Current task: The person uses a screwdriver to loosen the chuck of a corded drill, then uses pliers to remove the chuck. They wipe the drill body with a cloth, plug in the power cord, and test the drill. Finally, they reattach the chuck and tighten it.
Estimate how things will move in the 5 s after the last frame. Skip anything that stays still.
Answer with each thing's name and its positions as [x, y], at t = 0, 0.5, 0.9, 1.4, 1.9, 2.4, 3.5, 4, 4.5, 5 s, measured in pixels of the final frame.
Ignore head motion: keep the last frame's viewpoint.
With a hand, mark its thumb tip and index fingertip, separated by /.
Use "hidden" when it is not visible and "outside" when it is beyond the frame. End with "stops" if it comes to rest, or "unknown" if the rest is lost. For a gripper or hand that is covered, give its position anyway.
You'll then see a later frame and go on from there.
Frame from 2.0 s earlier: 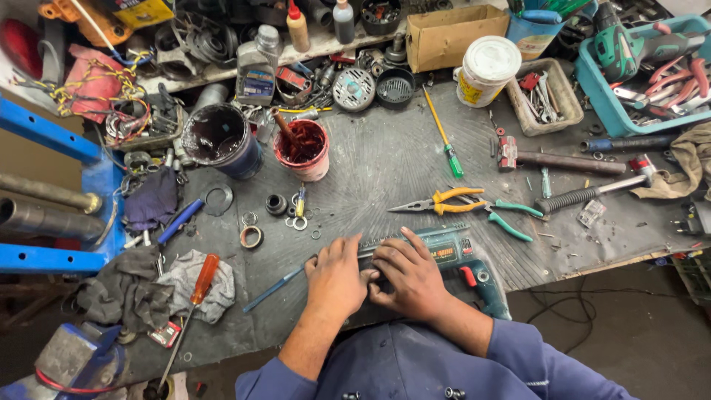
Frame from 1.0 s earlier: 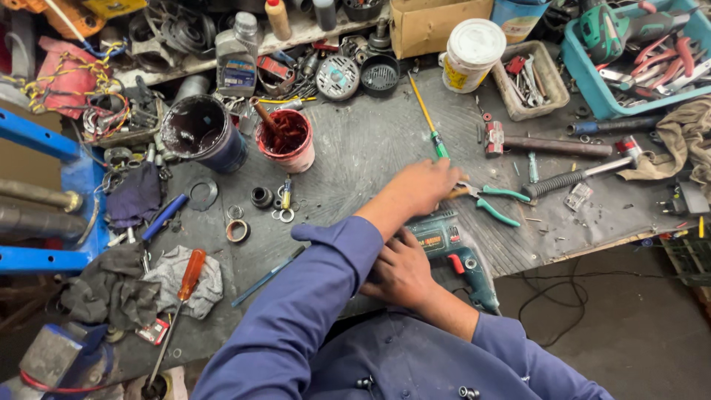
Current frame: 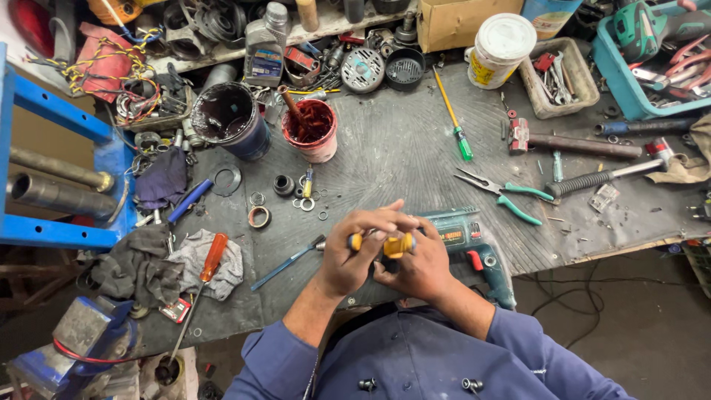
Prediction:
yellow-handled long-nose pliers: [383, 244] [373, 247] [273, 230] [363, 250] [354, 250] [374, 253] [355, 259] [375, 260] [376, 273] [363, 277]
left hand: [383, 231]/[392, 228] [339, 213]/[359, 204] [221, 222]/[234, 210] [361, 241]/[336, 217] [349, 249]/[318, 239] [387, 252]/[366, 247] [370, 255]/[322, 240] [392, 254]/[348, 248] [387, 257]/[358, 253] [378, 267]/[354, 253]

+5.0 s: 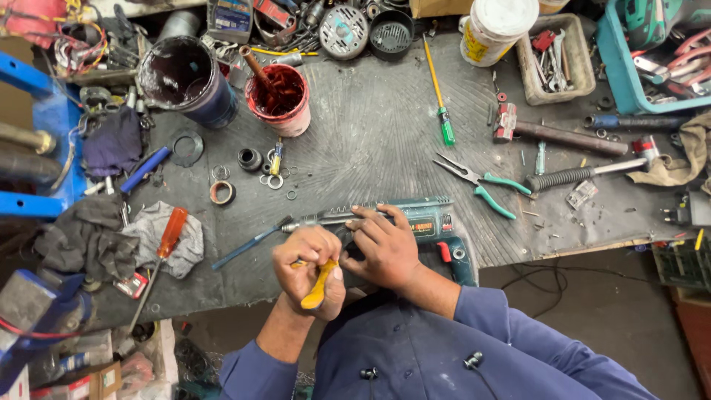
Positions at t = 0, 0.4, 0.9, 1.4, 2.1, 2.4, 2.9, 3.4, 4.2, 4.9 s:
teal corded hammer drill: [407, 224] [408, 226] [408, 229] [391, 237] [362, 239] [367, 240] [364, 242] [363, 240] [363, 240] [367, 236]
yellow-handled long-nose pliers: [319, 276] [320, 260] [314, 243] [228, 257] [206, 259] stops
left hand: [336, 266]/[310, 252] [335, 261]/[329, 239] [327, 252]/[311, 222] [234, 263]/[230, 240] [312, 273]/[291, 236] [326, 259]/[305, 216] [326, 268]/[304, 231] stops
right hand: [344, 251]/[353, 235] [338, 252]/[356, 215] [345, 252]/[354, 221] [344, 252]/[339, 238] [331, 253]/[353, 233] [327, 249]/[347, 234] [331, 255]/[359, 236] [332, 250]/[355, 248] [334, 262]/[346, 240] [338, 247]/[355, 250]

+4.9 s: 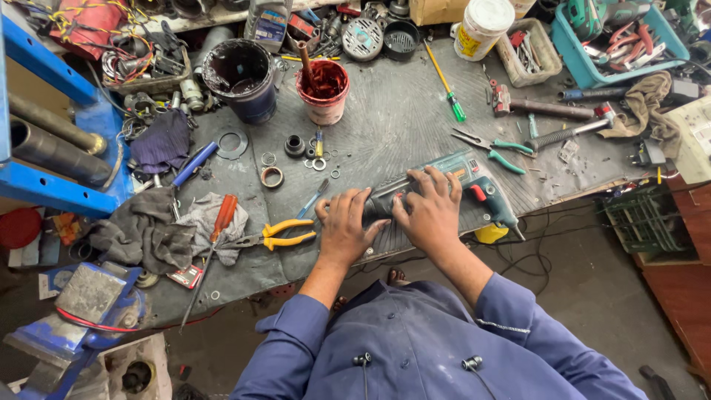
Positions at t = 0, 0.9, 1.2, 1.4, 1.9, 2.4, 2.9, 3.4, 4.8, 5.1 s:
left hand: [387, 225]/[368, 190] [386, 221]/[368, 187] [386, 220]/[386, 197] [389, 224]/[390, 202] [405, 210]/[400, 190] [401, 209]/[398, 199] [406, 206]/[391, 204] [394, 225]/[372, 241] [391, 232]/[394, 224] [395, 225]/[396, 218]
right hand: [395, 202]/[408, 204] [402, 220]/[400, 185] [411, 216]/[399, 191] [410, 214]/[398, 191] [424, 212]/[412, 161] [423, 212]/[417, 158] [421, 211]/[417, 159] [434, 209]/[420, 156] [505, 225]/[529, 198] [612, 189]/[643, 175]

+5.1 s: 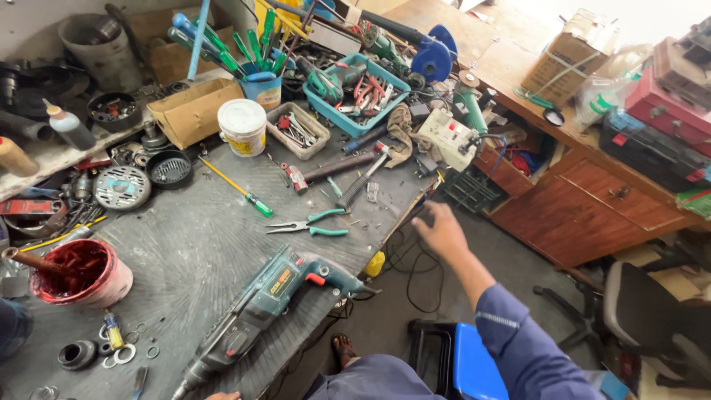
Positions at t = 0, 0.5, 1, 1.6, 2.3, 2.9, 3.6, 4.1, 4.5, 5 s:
left hand: [254, 363]/[249, 356] [248, 345]/[242, 342] [233, 387]/[224, 392] [230, 399]/outside outside stops
right hand: [407, 217]/[420, 195] [418, 141]/[455, 110] unknown

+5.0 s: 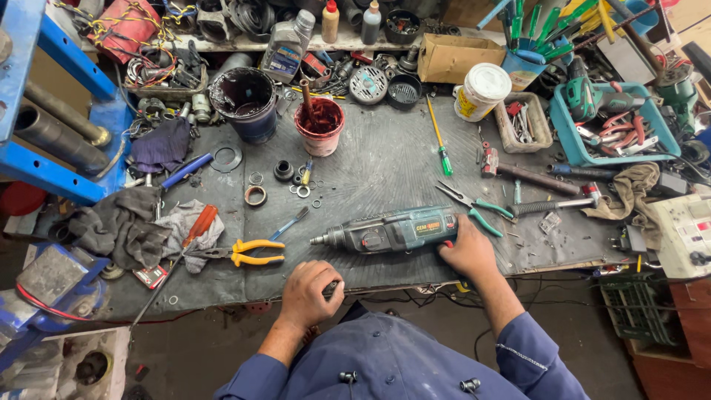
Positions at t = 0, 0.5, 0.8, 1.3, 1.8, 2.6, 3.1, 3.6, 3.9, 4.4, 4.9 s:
right hand: [439, 242]/[453, 214] [438, 242]/[452, 213] [439, 242]/[453, 212] [438, 242]/[454, 210] [440, 241]/[454, 206] [439, 243]/[452, 201] [442, 244]/[448, 199] [369, 251]/[395, 235] [359, 246]/[382, 241] [365, 243]/[387, 256] [443, 256]/[476, 238]

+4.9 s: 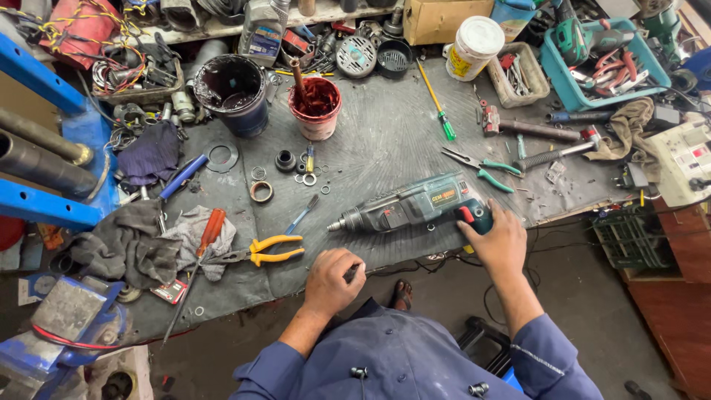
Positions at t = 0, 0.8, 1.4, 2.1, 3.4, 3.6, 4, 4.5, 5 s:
teal corded hammer drill: [417, 203] [416, 206] [417, 201] [421, 190] [416, 190] [416, 195] [432, 202] stops
small black chuck piece: [351, 272] [349, 276] [350, 274] [351, 264] [359, 256] [361, 256] [362, 255] hidden hidden
black power plug with cord: [699, 183] [699, 183] [699, 183] [699, 183] [699, 183] [699, 183] [699, 183] outside outside
left hand: [363, 267]/[358, 266] [361, 271]/[356, 270] [361, 268]/[356, 268] [362, 255]/[357, 256] [371, 241]/[367, 243] [373, 240]/[369, 243] [375, 236]/[370, 236] [407, 211]/[402, 212] [385, 215]/[378, 218]
right hand: [460, 220]/[490, 197] [407, 225]/[425, 199] [457, 219]/[483, 197] [460, 209]/[475, 197] [458, 204]/[469, 195] [459, 205]/[469, 198] [544, 196]/[551, 182] outside outside

